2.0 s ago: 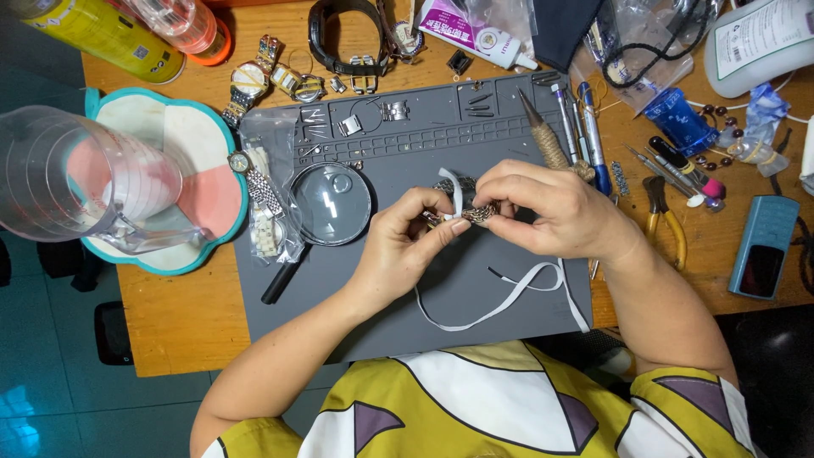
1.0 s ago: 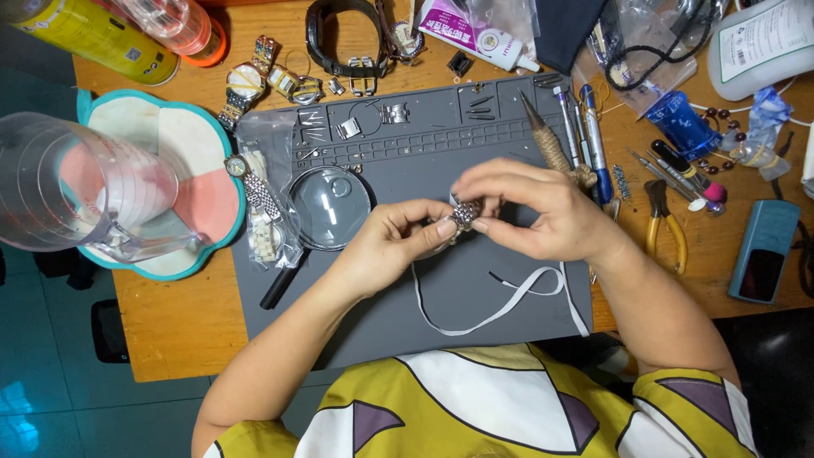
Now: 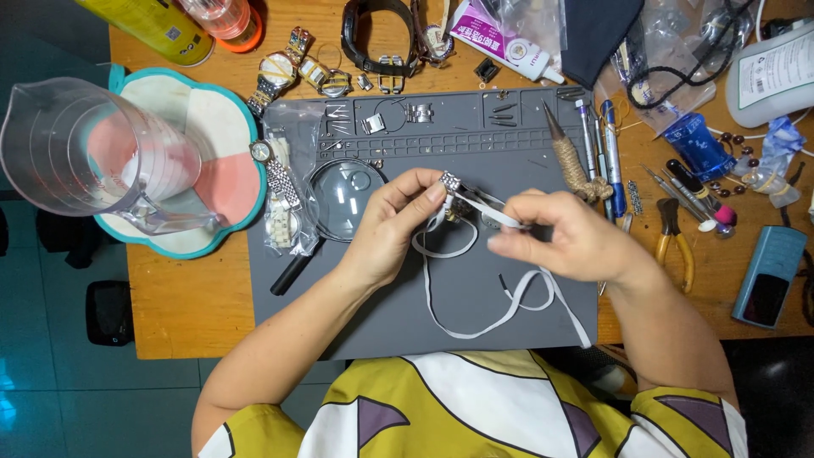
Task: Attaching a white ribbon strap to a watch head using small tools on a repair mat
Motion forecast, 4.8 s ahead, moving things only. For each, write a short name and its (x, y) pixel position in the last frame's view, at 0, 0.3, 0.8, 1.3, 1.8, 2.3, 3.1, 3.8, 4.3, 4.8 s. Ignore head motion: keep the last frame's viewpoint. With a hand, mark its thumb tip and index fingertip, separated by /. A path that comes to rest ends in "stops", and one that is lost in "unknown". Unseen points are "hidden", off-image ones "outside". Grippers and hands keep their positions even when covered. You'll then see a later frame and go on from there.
silver metal link wristwatch: (450, 193) (411, 167) (469, 198) (470, 207) (475, 198) (468, 207) (490, 229) (475, 216) (470, 193) (468, 198)
long white ribbon: (487, 214) (530, 181) (483, 207) (487, 215) (491, 237) (484, 210) (494, 194) (494, 190) (472, 207) (472, 215)
left hand: (438, 186)/(452, 184) (400, 171)/(405, 178) (475, 218)/(477, 189) (472, 224)/(472, 205) (478, 232)/(477, 210) (483, 247)/(477, 247) (480, 248)/(493, 228) (469, 215)/(478, 207) (464, 205)/(471, 189) (463, 208)/(466, 194)
right hand: (494, 235)/(513, 251) (728, 204)/(727, 162) (493, 217)/(493, 199) (497, 220)/(510, 243) (507, 253)/(514, 275) (490, 208)/(475, 227) (502, 171)/(494, 195) (534, 189)/(538, 182) (478, 218)/(482, 195) (478, 222)/(485, 226)

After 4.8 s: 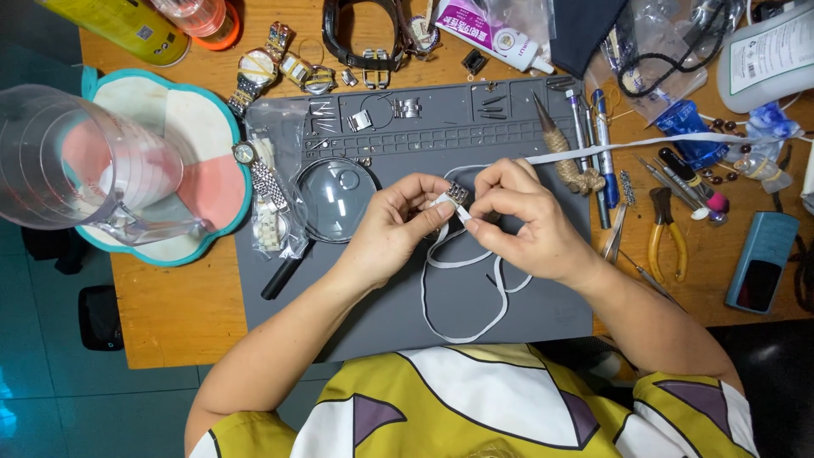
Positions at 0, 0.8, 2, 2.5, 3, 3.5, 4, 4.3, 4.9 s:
silver metal link wristwatch: (457, 196) (425, 178) (440, 237) (451, 237) (456, 236) (458, 213) (466, 206) (465, 202) (461, 218)
long white ribbon: (462, 214) (479, 220) (468, 237) (476, 237) (478, 231) (479, 220) (493, 207) (492, 207) (449, 227)
left hand: (452, 206)/(454, 192) (425, 186)/(426, 172) (460, 248)/(458, 218) (452, 250)/(451, 214) (461, 248)/(459, 239) (463, 240)/(455, 224) (478, 233)/(485, 225) (477, 237)/(474, 226) (452, 197)/(470, 202)
right hand: (467, 221)/(475, 225) (670, 153)/(678, 141) (473, 236)/(463, 234) (472, 224)/(457, 225) (466, 219)/(455, 220) (471, 210)/(461, 208) (487, 202)/(477, 196) (498, 205)/(481, 188) (472, 210)/(476, 203)

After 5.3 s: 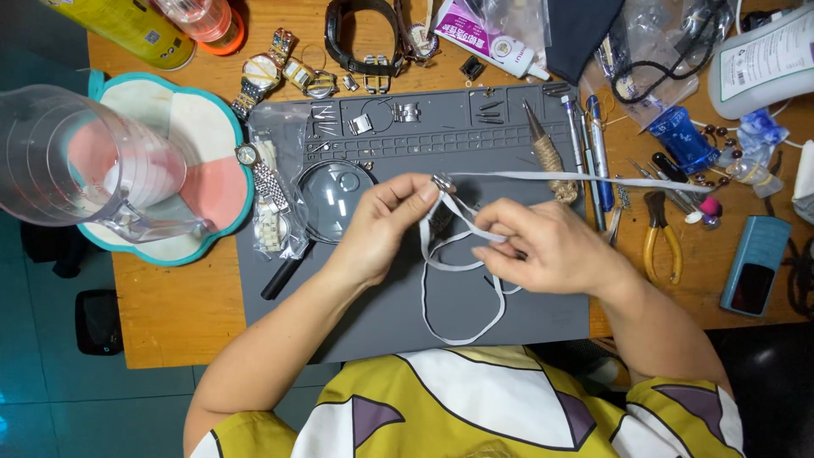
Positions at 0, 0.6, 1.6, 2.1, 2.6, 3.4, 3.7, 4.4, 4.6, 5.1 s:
silver metal link wristwatch: (441, 197) (435, 228) (458, 232) (435, 244) (452, 239) (457, 211) (455, 202) (444, 213) (451, 216) (432, 196)
long white ribbon: (469, 225) (469, 232) (482, 255) (477, 245) (474, 241) (483, 227) (487, 222) (457, 160) (455, 215) (472, 221)
left hand: (435, 186)/(448, 187) (433, 201)/(443, 213) (459, 246)/(470, 241) (450, 257)/(460, 251) (452, 255)/(456, 254) (460, 239)/(469, 227) (465, 234)/(474, 226) (439, 210)/(444, 198) (442, 206)/(450, 198) (430, 189)/(432, 180)
right hand: (483, 247)/(477, 231) (693, 150)/(710, 130) (478, 248)/(465, 242) (456, 235)/(452, 234) (456, 230)/(451, 229) (481, 217)/(470, 215) (482, 211)/(471, 212) (568, 164)/(573, 152) (474, 214)/(471, 208) (498, 256)/(515, 250)

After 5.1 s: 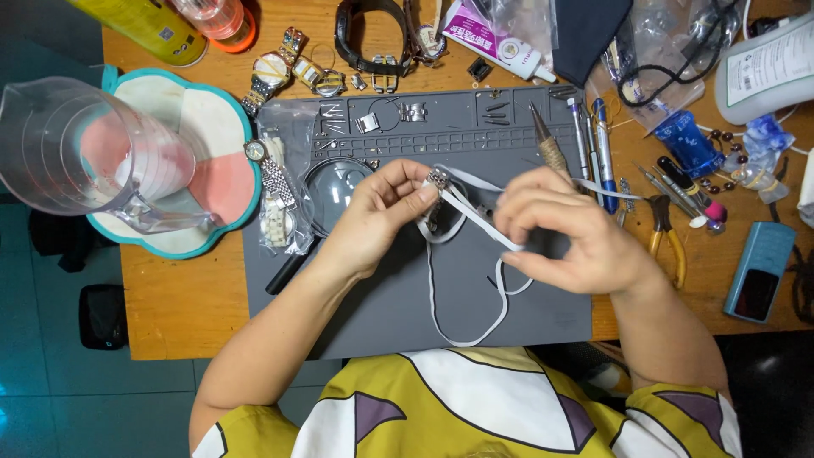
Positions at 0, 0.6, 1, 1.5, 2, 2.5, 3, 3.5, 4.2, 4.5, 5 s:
silver metal link wristwatch: (438, 193) (437, 205) (462, 223) (467, 217) (447, 222) (468, 234) (466, 192) (461, 182) (465, 213) (481, 213) (458, 207)
long white ribbon: (477, 219) (467, 242) (489, 281) (490, 276) (485, 260) (496, 261) (504, 253) (497, 189) (445, 230) (450, 244) (470, 222)
left hand: (435, 186)/(437, 178) (430, 194)/(437, 186) (459, 223)/(466, 214) (461, 233)/(471, 208) (452, 253)/(460, 197) (463, 253)/(478, 205) (476, 233)/(480, 226) (462, 223)/(465, 219) (451, 200)/(456, 178) (472, 219)/(480, 218) (460, 204)/(472, 206)
right hand: (502, 253)/(519, 248) (698, 265)/(690, 250) (473, 255)/(459, 248) (486, 245)/(469, 241) (464, 225)/(459, 225) (476, 222)/(472, 221) (489, 197)/(478, 196) (731, 68)/(736, 44) (457, 226)/(479, 197) (511, 180)/(504, 197) (476, 232)/(481, 230)

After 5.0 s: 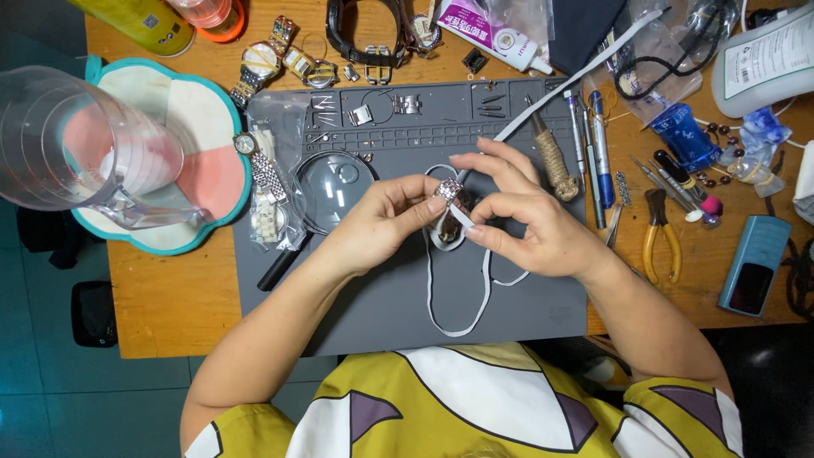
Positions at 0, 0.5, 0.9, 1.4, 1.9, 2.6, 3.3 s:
silver metal link wristwatch: (450, 204) (389, 140) (456, 226) (451, 238) (456, 221) (461, 232) (460, 209)
long white ribbon: (462, 219) (452, 237) (469, 245) (459, 257) (488, 244) (486, 234) (488, 221)
left hand: (452, 201)/(465, 203) (387, 147)/(402, 141) (452, 232)/(465, 225) (460, 236)/(475, 232) (455, 238)/(461, 212) (459, 251)/(463, 221) (459, 240)/(468, 191)
right hand: (468, 229)/(474, 227) (534, 261)/(545, 261) (519, 191)/(524, 180) (460, 252)/(454, 240) (473, 232)/(460, 224) (474, 212)/(461, 213) (471, 211)/(468, 208)

